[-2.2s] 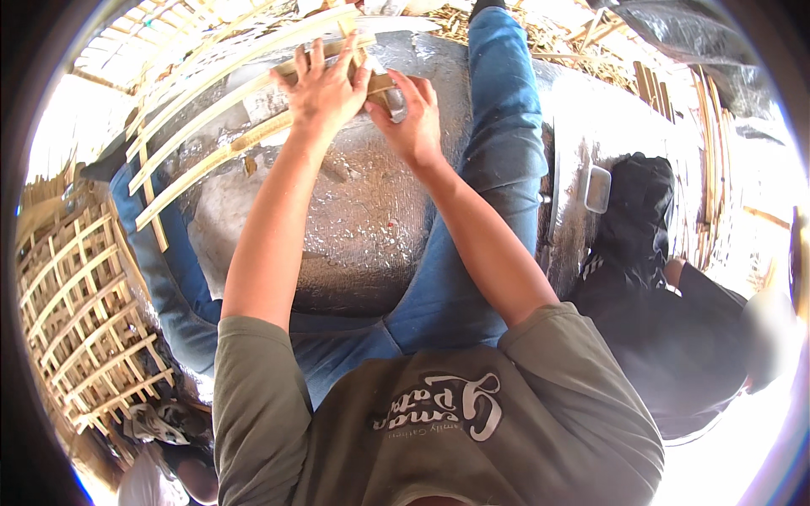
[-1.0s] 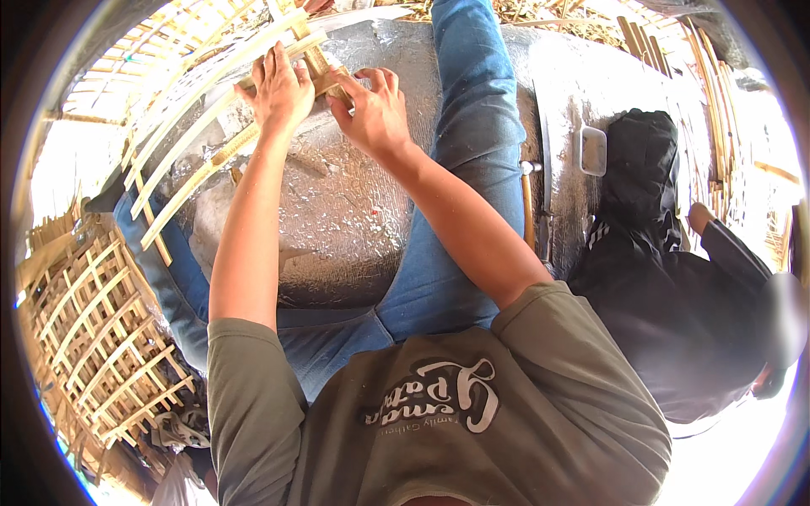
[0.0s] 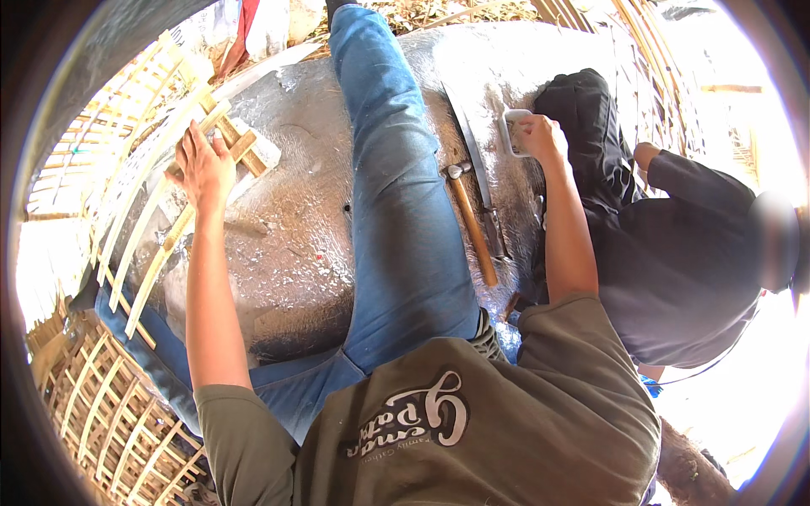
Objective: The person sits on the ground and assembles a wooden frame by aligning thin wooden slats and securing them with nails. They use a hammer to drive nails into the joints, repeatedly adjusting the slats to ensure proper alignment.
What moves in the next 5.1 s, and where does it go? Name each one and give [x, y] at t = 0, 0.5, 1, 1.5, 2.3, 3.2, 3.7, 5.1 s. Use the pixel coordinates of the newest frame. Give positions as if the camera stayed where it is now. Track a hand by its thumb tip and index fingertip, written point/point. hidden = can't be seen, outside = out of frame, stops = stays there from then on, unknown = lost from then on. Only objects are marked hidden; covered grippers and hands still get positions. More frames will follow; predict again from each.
small metal nail: hidden hidden hidden hidden hidden hidden [305, 95] [245, 136]
right hand: [523, 127]/[519, 120] [509, 135]/[513, 128] [507, 130]/[511, 122] [509, 124]/[512, 119] [528, 115]/[531, 114] [483, 89]/[486, 80] [311, 89]/[306, 81] [249, 132]/[247, 126]

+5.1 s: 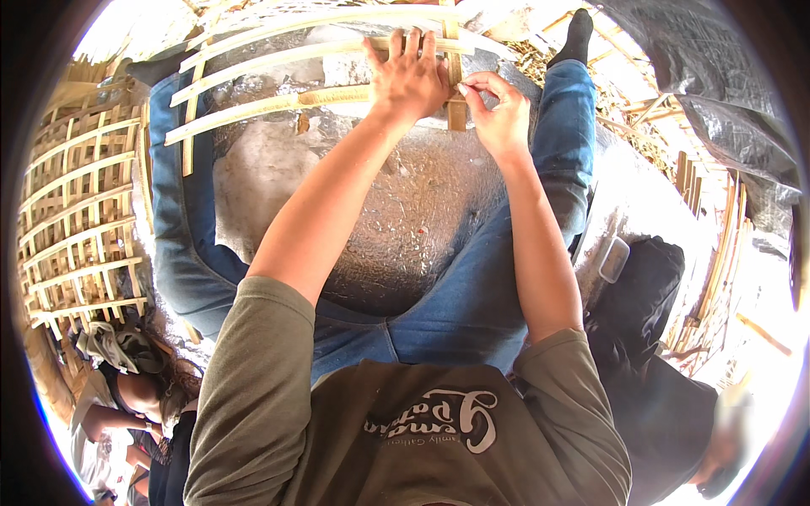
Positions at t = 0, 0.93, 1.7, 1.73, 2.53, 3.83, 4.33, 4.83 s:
left hand: [439, 61]/[426, 30] [443, 63]/[426, 30] [441, 67]/[427, 33] [441, 67]/[427, 34] [449, 81]/[447, 55] [453, 98]/[451, 76] [432, 140]/[469, 94] [419, 141]/[467, 88]

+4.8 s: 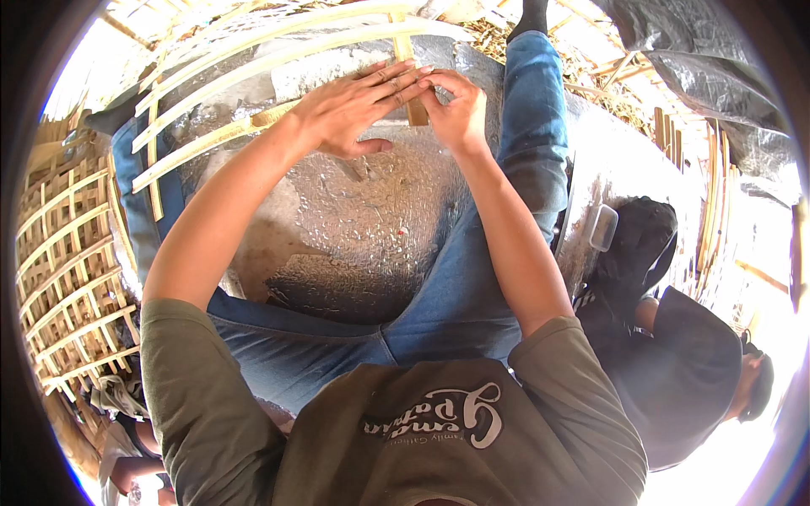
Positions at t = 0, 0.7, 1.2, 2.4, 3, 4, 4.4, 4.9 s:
right hand: [423, 87]/[423, 79] [429, 89]/[430, 72] [428, 88]/[417, 77] [440, 96]/[416, 75] [441, 99]/[415, 75] [532, 283]/[539, 280] [531, 281]/[535, 284] [542, 287]/[553, 278]

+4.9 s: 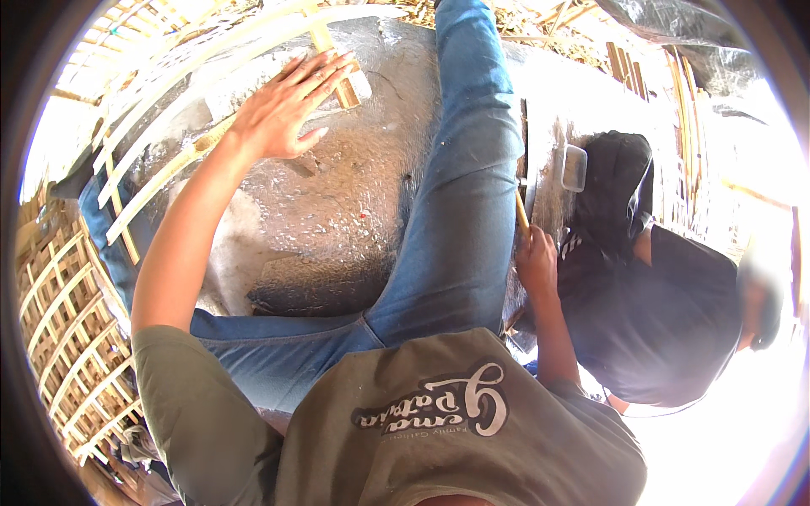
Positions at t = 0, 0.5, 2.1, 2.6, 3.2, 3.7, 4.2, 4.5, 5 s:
hammer with wooden handle: [523, 218] [593, 190] [428, 101] [419, 98] [402, 82] [398, 84] [406, 81] [418, 71] [398, 42]
right hand: [523, 241]/[533, 229] [589, 196]/[581, 186] [443, 133]/[443, 108] [436, 131]/[436, 107] [422, 111]/[418, 78] [418, 116]/[412, 80] [423, 117]/[418, 79] [422, 109]/[424, 84] [343, 64]/[388, 52]

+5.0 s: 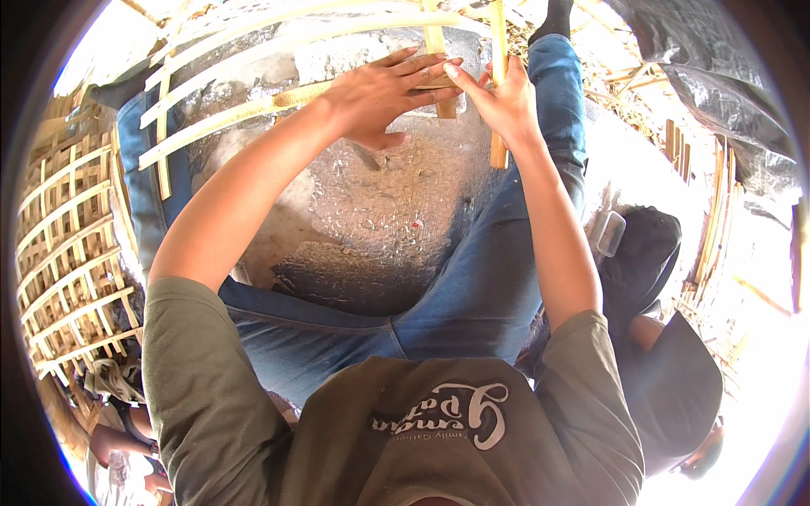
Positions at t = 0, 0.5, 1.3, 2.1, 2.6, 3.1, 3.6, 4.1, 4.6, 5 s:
hammer with wooden handle: [500, 70] [488, 83] [482, 79] [527, 75] [524, 99] [515, 99] [515, 95] [535, 107] [510, 101] [567, 121]
left hand: [400, 129]/[451, 89] [407, 119]/[442, 81] [417, 83]/[421, 59] [421, 80]/[432, 45] [432, 109]/[432, 46] [427, 118]/[430, 47] [426, 114]/[429, 45] stops
right hand: [447, 73]/[489, 76] [442, 74]/[476, 89] [442, 72]/[473, 88] [520, 69]/[512, 74] [535, 117]/[534, 96] [530, 117]/[531, 95] [530, 118]/[531, 98] [533, 121]/[535, 104] [530, 119]/[532, 103] [554, 141]/[553, 121]

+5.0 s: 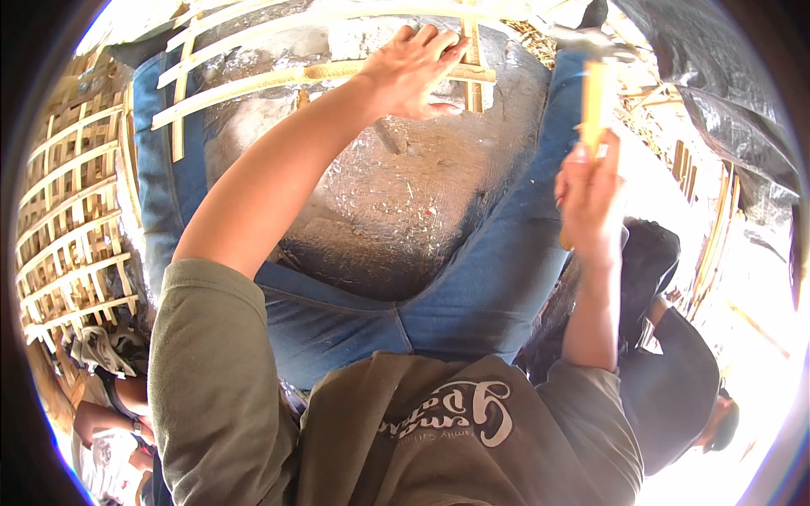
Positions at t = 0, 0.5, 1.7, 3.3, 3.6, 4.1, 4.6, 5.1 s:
hammer with wooden handle: [591, 126] [509, 135] [533, 140] [505, 121] [535, 118] [533, 114] [525, 141] [523, 139]
right hand: [578, 144]/[578, 125] [499, 159]/[513, 143] [499, 158]/[524, 129] [519, 151]/[539, 125] [521, 146]/[538, 121] [506, 145]/[519, 120] [520, 136]/[524, 117] [534, 118]/[521, 104]

